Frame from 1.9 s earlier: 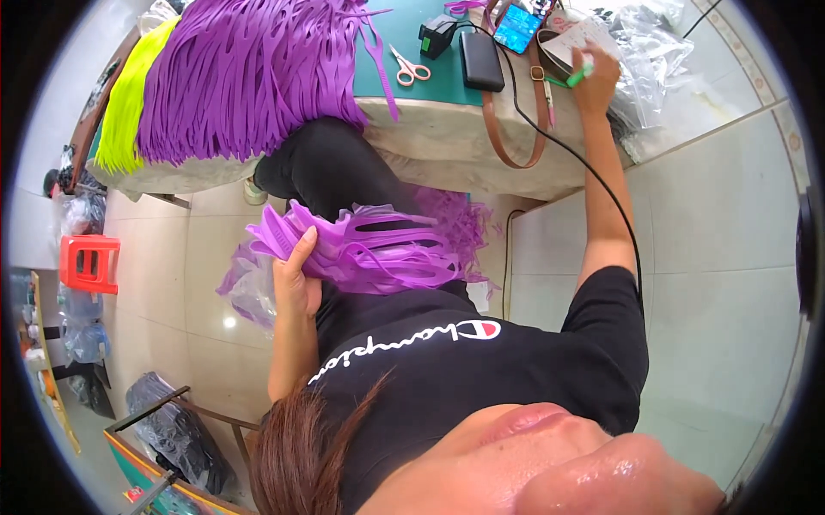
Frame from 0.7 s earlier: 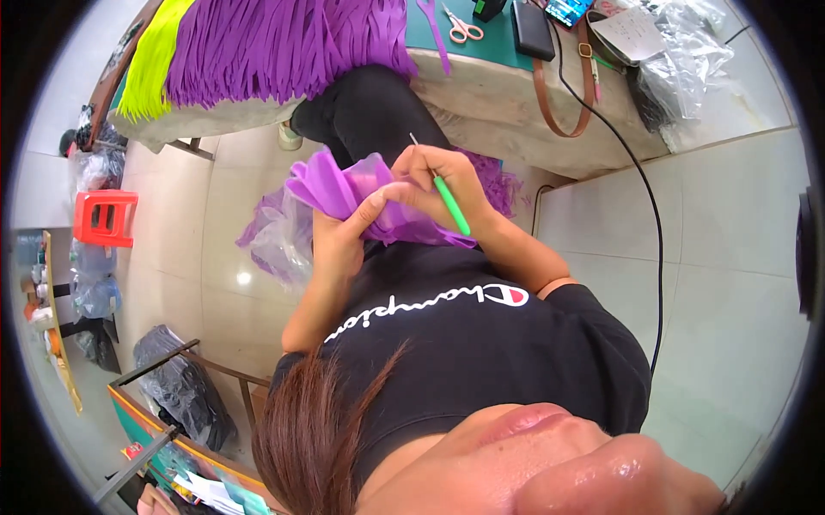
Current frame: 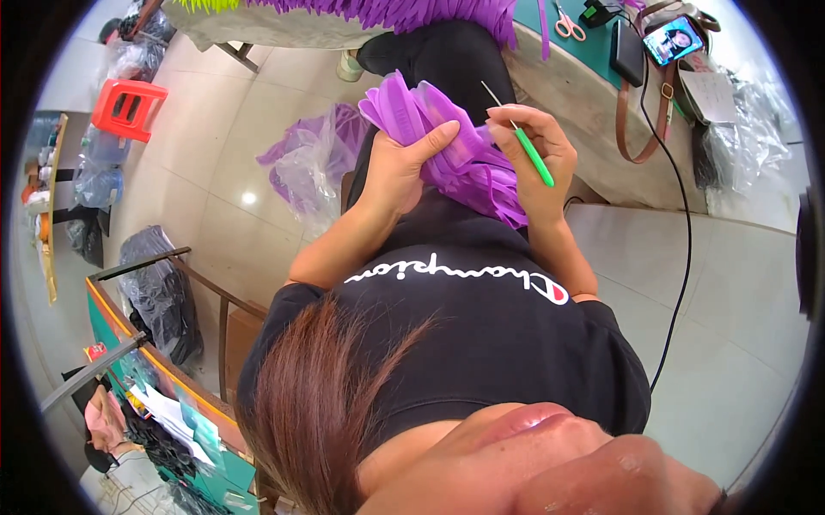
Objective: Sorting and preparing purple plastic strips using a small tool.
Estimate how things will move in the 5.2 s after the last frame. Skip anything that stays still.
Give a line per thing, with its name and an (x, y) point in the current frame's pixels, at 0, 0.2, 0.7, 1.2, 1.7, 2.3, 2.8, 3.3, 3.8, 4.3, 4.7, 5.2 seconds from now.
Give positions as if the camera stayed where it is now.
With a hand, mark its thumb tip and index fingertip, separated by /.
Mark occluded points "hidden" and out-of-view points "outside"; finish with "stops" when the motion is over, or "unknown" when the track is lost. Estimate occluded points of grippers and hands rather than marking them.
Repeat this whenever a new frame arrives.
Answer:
green-handled pick tool: (528, 148) (545, 146) (541, 151) (592, 121) (541, 172) (502, 164) (551, 140) (576, 151) (603, 163) (632, 179) (542, 131) (554, 157)
bundle of purple plastic strips: (445, 148) (446, 149) (445, 151) (462, 145) (452, 156) (447, 154) (466, 152) (453, 155) (446, 151) stops
slotted purple plastic straps: hidden hidden hidden hidden hidden hidden hidden (590, 127) (666, 162) (565, 175) (534, 180) (496, 187)
left hand: (451, 127)/(447, 105) (454, 129)/(451, 107) (450, 125)/(443, 106) (469, 154)/(470, 139) (450, 122)/(449, 119) (448, 120)/(446, 121) (462, 128)/(439, 80) (423, 92)/(404, 68) (387, 86)/(370, 72) (424, 98)/(403, 61) (442, 119)/(433, 82) (446, 118)/(445, 107)
right hand: (501, 127)/(507, 120) (509, 129)/(507, 122) (502, 133)/(500, 127) (554, 85)/(554, 81) (503, 135)/(505, 128) (485, 154)/(485, 147) (497, 123)/(529, 131) (690, 140)/(685, 137) (787, 249)/(787, 246) (650, 154)/(601, 170) (477, 101)/(521, 117) (559, 116)/(515, 157)

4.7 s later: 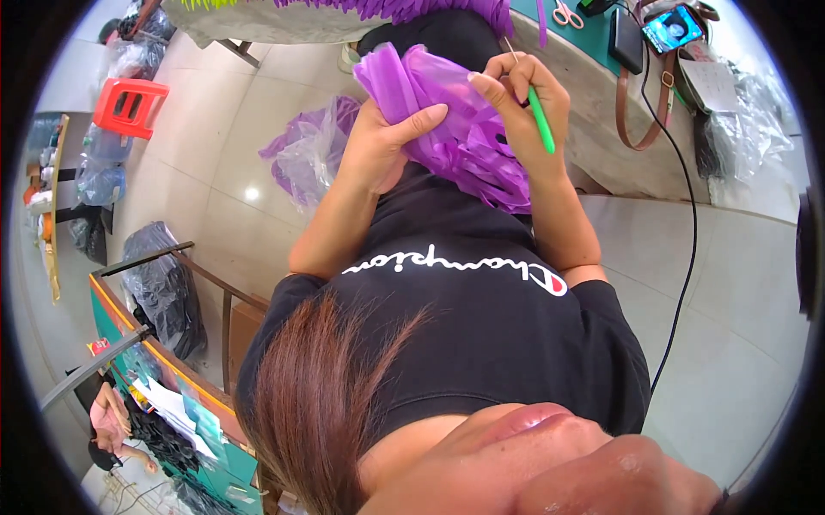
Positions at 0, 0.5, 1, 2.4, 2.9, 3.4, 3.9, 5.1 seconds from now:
green-handled pick tool: (538, 113) (550, 138) (544, 144) (606, 140) (560, 156) (538, 162) (594, 97) (593, 136)
bundle of purple plastic strips: (445, 129) (444, 133) (443, 134) (469, 143) (463, 138) (460, 140) (475, 157) (458, 142)
slotted purple plastic straps: (530, 161) (492, 168) (490, 171) (564, 172) (518, 170) (537, 162) (554, 156) (520, 158)
left hand: (438, 103)/(429, 68) (441, 102)/(441, 92) (443, 103)/(442, 93) (451, 114)/(444, 99) (459, 114)/(455, 100) (464, 123)/(459, 105) (459, 132)/(461, 125) (444, 99)/(442, 90)
right hand: (472, 85)/(516, 100) (553, 96)/(512, 140) (537, 102)/(503, 142) (588, 103)/(583, 116) (556, 118)/(506, 156) (521, 111)/(509, 139) (586, 64)/(568, 117) (549, 101)/(540, 136)

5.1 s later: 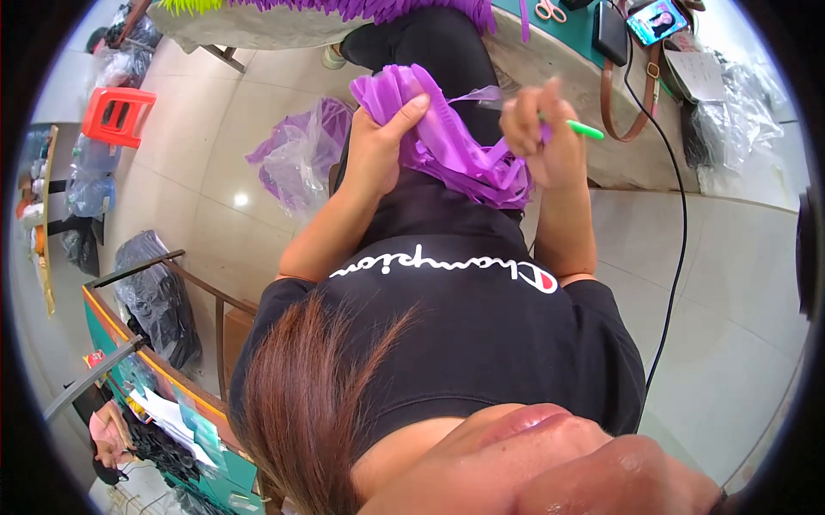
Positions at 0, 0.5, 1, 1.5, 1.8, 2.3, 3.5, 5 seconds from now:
green-handled pick tool: (576, 127) (548, 138) (711, 218) (769, 270) (750, 202) (614, 151) (488, 141) (510, 113)
bundle of purple plastic strips: (441, 139) (449, 139) (437, 147) (427, 146) (443, 142) (460, 144) (437, 147) (438, 129)
slotted purple plastic straps: (503, 152) (541, 150) (574, 150) (703, 181) (688, 165) (545, 154) hidden hidden
left hand: (425, 96)/(424, 87) (444, 111)/(429, 70) (382, 74)/(359, 56) (332, 90)/(332, 90) (368, 75)/(371, 67) (415, 95)/(438, 85) (423, 124)/(430, 65) (384, 72)/(399, 81)
right hand: (531, 93)/(523, 129) (483, 115)/(520, 128) (673, 136)/(672, 142) (795, 239)/(794, 239) (752, 162)/(742, 152) (606, 97)/(581, 130) (454, 102)/(446, 93) (478, 72)/(479, 71)

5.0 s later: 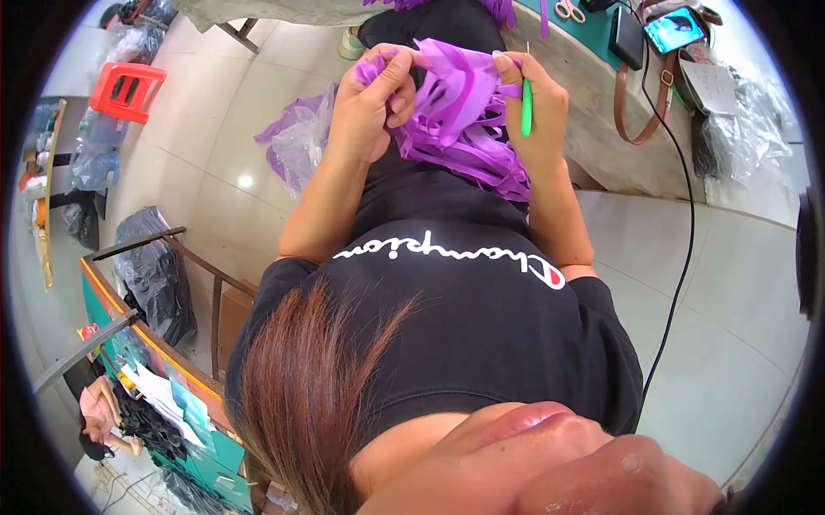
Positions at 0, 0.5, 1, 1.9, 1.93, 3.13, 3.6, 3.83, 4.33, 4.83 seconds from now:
green-handled pick tool: (526, 103) (517, 108) (560, 125) (607, 97) (622, 86) (498, 150) (505, 133) (503, 136) (507, 134) (656, 183)
bundle of purple plastic strips: (454, 113) (463, 126) (456, 120) (486, 123) (492, 124) (446, 127) (456, 127) stops
slotted purple plastic straps: hidden hidden (514, 159) (540, 124) (550, 121) hidden hidden hidden hidden (565, 157)
left hand: (405, 53)/(418, 63) (454, 96)/(455, 100) (450, 87)/(449, 91) (461, 131)/(456, 131) (462, 143)/(457, 141) (456, 92)/(452, 93) (449, 83)/(447, 87) (460, 92)/(461, 98) (469, 108)/(465, 102) (424, 72)/(423, 70)
right hand: (498, 60)/(498, 60) (482, 68)/(477, 71) (535, 85)/(507, 130) (571, 49)/(547, 68) (584, 40)/(562, 60) (463, 135)/(475, 150) (475, 89)/(476, 92) (477, 96)/(479, 98) (481, 91)/(484, 96) (645, 112)/(614, 117)

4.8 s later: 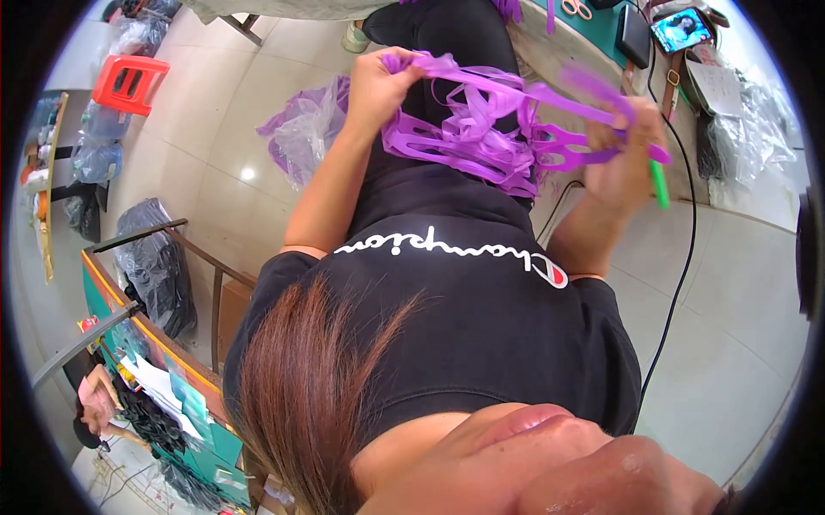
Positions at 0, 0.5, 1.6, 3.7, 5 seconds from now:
green-handled pick tool: (659, 178) (781, 216) (707, 90) hidden (530, 110)
bundle of purple plastic strips: (462, 126) (456, 131) (471, 147) (431, 75) (463, 109)
slotted purple plastic straps: (567, 151) (662, 151) (571, 115) outside hidden
left hand: (426, 65)/(425, 63) (358, 63)/(359, 65) (458, 71)/(449, 39) (384, 57)/(405, 61) (400, 36)/(426, 25)
right hand: (648, 106)/(617, 111) (793, 169)/(789, 182) (658, 11)/(640, 41) unknown

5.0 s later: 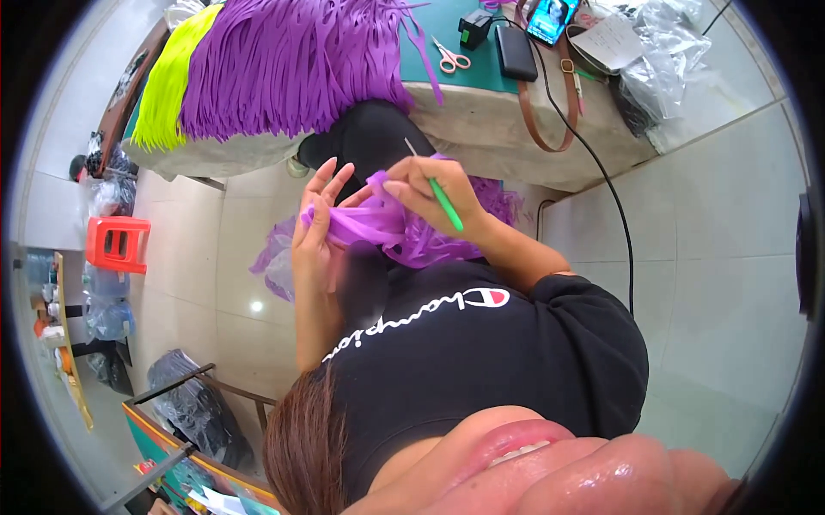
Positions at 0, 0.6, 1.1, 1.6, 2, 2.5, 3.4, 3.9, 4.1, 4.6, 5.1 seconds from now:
green-handled pick tool: (441, 197) (514, 167) (448, 192) (469, 214) (497, 209) (453, 225) (506, 173) (506, 218) (497, 231) (488, 252) (481, 255)
bundle of purple plastic strips: (387, 225) (435, 212) (398, 214) (388, 211) (393, 227) (389, 232) (414, 225) (430, 246) (424, 252) (412, 252) (409, 253)
left hand: (314, 194)/(333, 166) (358, 206)/(430, 174) (400, 207)/(355, 159) (319, 188)/(323, 153) (309, 198)/(326, 153) (328, 221)/(352, 160) (360, 201)/(399, 188) (400, 205)/(414, 214) (391, 203)/(424, 200) (407, 220)/(404, 191) (399, 216)/(403, 198)
right hand: (393, 186)/(426, 190) (458, 139)/(489, 155) (412, 197)/(431, 185) (428, 204)/(457, 204) (455, 199)/(483, 202) (405, 211)/(437, 205) (450, 171)/(486, 166) (453, 200)/(491, 205) (448, 218)/(487, 218) (473, 241)/(448, 234) (448, 250)/(440, 242)

